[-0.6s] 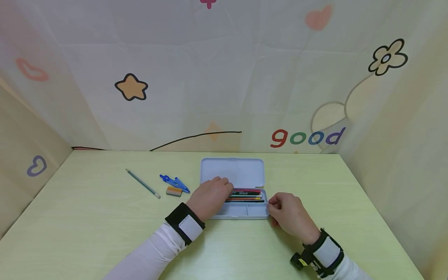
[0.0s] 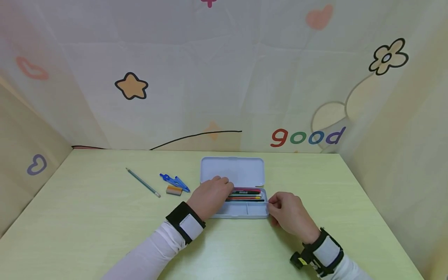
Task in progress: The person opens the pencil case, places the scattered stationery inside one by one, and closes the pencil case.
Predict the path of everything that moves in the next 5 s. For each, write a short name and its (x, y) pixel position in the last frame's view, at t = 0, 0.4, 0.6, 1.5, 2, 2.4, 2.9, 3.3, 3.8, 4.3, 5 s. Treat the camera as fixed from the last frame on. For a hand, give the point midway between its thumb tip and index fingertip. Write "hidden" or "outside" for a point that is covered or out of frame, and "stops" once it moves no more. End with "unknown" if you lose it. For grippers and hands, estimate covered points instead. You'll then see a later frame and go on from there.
left hand: (231, 190) (231, 191) (231, 192) (219, 189) (207, 185) (194, 181) (177, 178) (165, 176) (154, 177) (154, 181) (151, 184)

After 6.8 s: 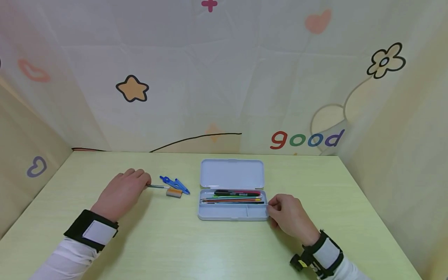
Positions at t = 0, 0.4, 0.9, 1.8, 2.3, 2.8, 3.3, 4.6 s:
teal pencil with eraser tip: (146, 185) (150, 185) (157, 185) (174, 188) (185, 188) (195, 186) (206, 187) (224, 188)
left hand: (155, 183) (157, 182) (161, 181) (173, 183) (181, 183) (190, 183) (201, 183) (219, 186)

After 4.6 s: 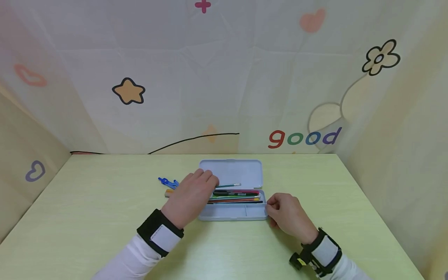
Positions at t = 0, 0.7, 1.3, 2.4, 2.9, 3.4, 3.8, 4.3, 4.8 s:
teal pencil with eraser tip: (216, 187) (227, 189) (232, 191) (237, 197) (238, 198) (240, 199) hidden hidden hidden
left hand: (217, 187) (226, 188) (232, 189) (236, 194) (238, 196) (238, 197) (239, 199) (239, 199) (237, 195)

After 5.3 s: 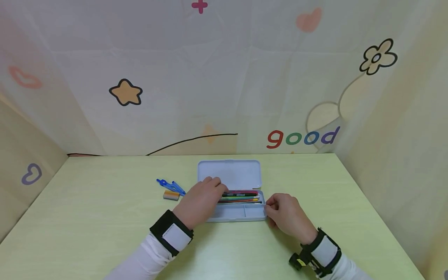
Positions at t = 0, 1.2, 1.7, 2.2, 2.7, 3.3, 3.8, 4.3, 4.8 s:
orange and gray eraser: (171, 196) (171, 196) (171, 196) (173, 196) (174, 196) (173, 194) (177, 193) (183, 193) (193, 192)
left hand: (225, 192) (186, 186) (182, 189) (183, 192) (184, 193) (182, 192) (184, 191) (191, 191) (200, 190)

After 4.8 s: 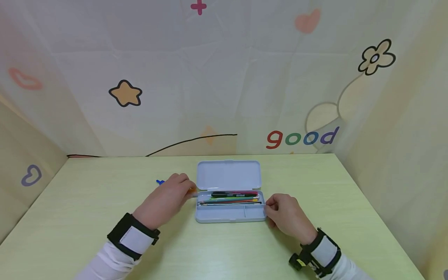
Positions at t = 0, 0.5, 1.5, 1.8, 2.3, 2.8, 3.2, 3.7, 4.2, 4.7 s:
orange and gray eraser: (193, 192) (203, 192) (224, 196) (229, 197) (238, 198) (245, 200) (249, 201) (253, 203) (255, 204) (255, 206)
left hand: (199, 190) (209, 192) (229, 194) (234, 195) (241, 198) (249, 198) (252, 199) (256, 200) stops

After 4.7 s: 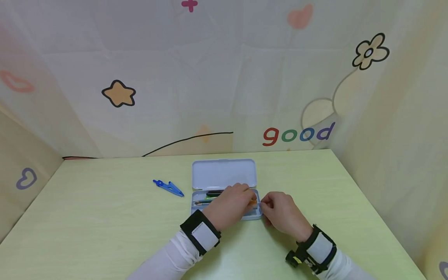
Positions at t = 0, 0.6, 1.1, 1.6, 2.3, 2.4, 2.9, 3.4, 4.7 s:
left hand: (255, 200) (255, 203) (255, 204) (255, 206) (255, 205) (255, 205) (254, 203) (255, 204) (234, 194)

